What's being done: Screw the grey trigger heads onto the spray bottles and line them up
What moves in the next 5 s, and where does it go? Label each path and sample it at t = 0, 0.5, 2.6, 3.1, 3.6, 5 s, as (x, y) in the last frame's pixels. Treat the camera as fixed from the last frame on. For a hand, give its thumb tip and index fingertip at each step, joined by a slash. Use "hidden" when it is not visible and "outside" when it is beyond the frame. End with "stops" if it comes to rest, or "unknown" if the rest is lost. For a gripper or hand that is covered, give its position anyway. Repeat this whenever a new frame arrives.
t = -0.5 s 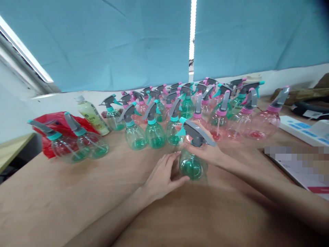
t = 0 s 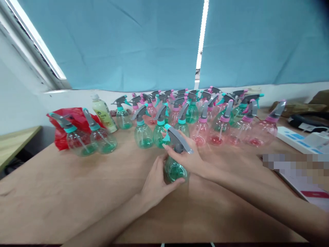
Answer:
green spray bottle with grey trigger: (176, 163) (137, 164) (123, 134) stops
green spray bottle with grey trigger: (143, 132) (143, 132) (168, 166) (197, 163) (196, 159) (197, 156)
left hand: (182, 178)/(172, 154) (142, 175)/(132, 156) (176, 185)/(167, 155) (209, 187)/(193, 153) (190, 192)/(185, 154) (190, 184)/(183, 158)
right hand: (166, 146)/(166, 136) (126, 163)/(128, 143) (166, 170)/(165, 151) (187, 148)/(182, 140) (185, 141)/(183, 139) (188, 136)/(190, 140)

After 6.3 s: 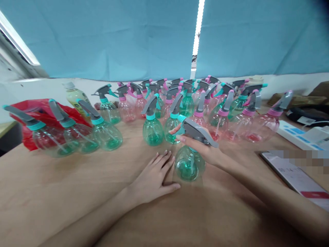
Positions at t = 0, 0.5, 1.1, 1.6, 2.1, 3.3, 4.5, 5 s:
right hand: (178, 139)/(175, 135) (178, 138)/(181, 138) (180, 137)/(187, 143) (180, 141)/(176, 132) (180, 140)/(177, 133) (182, 135)/(191, 142) (182, 141)/(177, 131) (182, 141)/(178, 134)

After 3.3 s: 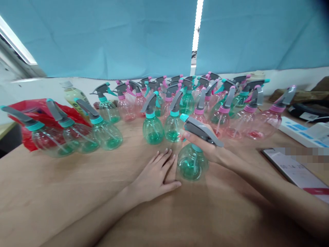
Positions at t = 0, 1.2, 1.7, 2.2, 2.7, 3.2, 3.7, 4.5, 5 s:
right hand: (182, 133)/(191, 140) (182, 139)/(177, 129) (182, 139)/(178, 132) (181, 134)/(190, 139) (183, 134)/(193, 139) (182, 137)/(177, 129) (182, 137)/(176, 126) (181, 136)/(179, 135) (181, 134)/(192, 139)

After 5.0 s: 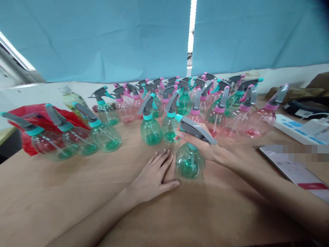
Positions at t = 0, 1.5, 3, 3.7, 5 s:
green spray bottle with grey trigger: (190, 156) (190, 158) (127, 137) (127, 130) (127, 130)
green spray bottle with grey trigger: (151, 128) (151, 128) (151, 128) (146, 132) (164, 169)
right hand: (177, 134)/(188, 139) (176, 143)/(177, 140) (121, 140)/(133, 125) (135, 132)/(142, 125) (168, 185)/(158, 161)

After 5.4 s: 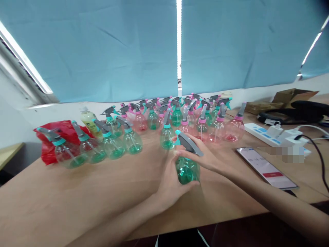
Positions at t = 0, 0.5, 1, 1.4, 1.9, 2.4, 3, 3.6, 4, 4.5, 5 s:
green spray bottle with grey trigger: (188, 165) (187, 160) (183, 155) (183, 153) (184, 154) stops
left hand: (198, 182)/(182, 152) (191, 184)/(179, 153) (178, 183)/(172, 162) stops
right hand: (176, 153)/(177, 145) (176, 141)/(175, 140) (174, 138)/(173, 139) (174, 137)/(175, 142) (175, 137)/(181, 141) (176, 140)/(171, 134) (175, 141)/(171, 136) (175, 137)/(179, 141) (173, 136)/(185, 141) (175, 139)/(178, 142) (175, 141)/(172, 136)

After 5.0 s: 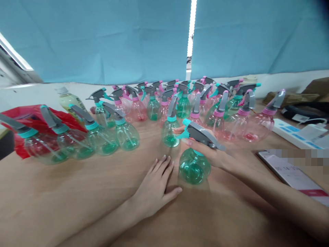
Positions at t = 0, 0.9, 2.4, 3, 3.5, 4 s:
right hand: (183, 142)/(178, 134) (185, 143)/(181, 137) (184, 142)/(181, 137) (185, 144)/(181, 133) (186, 144)/(181, 134) (186, 142)/(185, 140)

